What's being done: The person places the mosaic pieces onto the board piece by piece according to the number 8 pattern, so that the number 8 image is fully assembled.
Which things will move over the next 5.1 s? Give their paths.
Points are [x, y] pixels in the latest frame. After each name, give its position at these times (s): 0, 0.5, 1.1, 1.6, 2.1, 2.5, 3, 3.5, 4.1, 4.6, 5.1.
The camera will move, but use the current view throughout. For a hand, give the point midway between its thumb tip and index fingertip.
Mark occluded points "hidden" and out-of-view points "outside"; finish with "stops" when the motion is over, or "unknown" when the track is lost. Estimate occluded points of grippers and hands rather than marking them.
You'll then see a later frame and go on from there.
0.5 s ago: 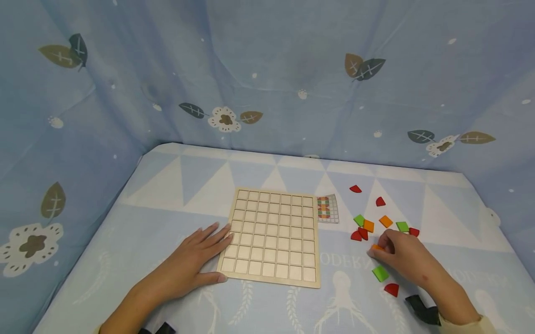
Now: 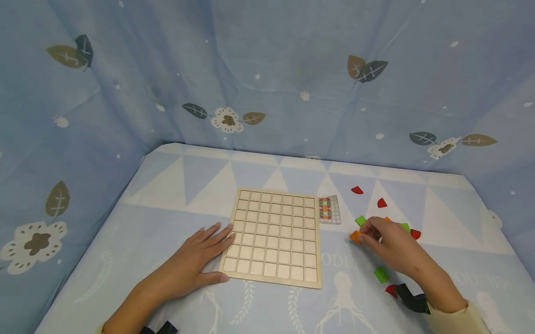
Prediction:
orange square tile: [355, 237] [307, 207] [283, 194] [276, 198] stops
red quarter-circle tile: [365, 234] [365, 234] [365, 234] [365, 234] [365, 234] [365, 234] [365, 234] [364, 233] [370, 236] [371, 240] [337, 214]
right hand: [357, 240] [310, 207] [283, 193] [276, 194] [275, 197] [286, 214] [349, 229] [359, 237] [368, 237] [370, 241] [339, 214]

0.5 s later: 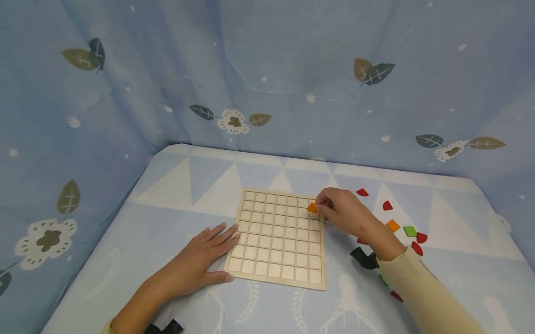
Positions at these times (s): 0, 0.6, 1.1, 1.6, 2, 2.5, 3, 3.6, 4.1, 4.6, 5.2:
orange square tile: [313, 209] [288, 195] [282, 199] stops
red quarter-circle tile: [371, 237] [371, 237] [371, 237] [371, 237] [371, 237] [370, 236] [370, 235] [375, 238] [377, 242] [342, 215] [294, 199]
right hand: [315, 209] [288, 194] [281, 195] [280, 198] [292, 215] [355, 231] [365, 239] [373, 240] [376, 243] [344, 215] [297, 199]

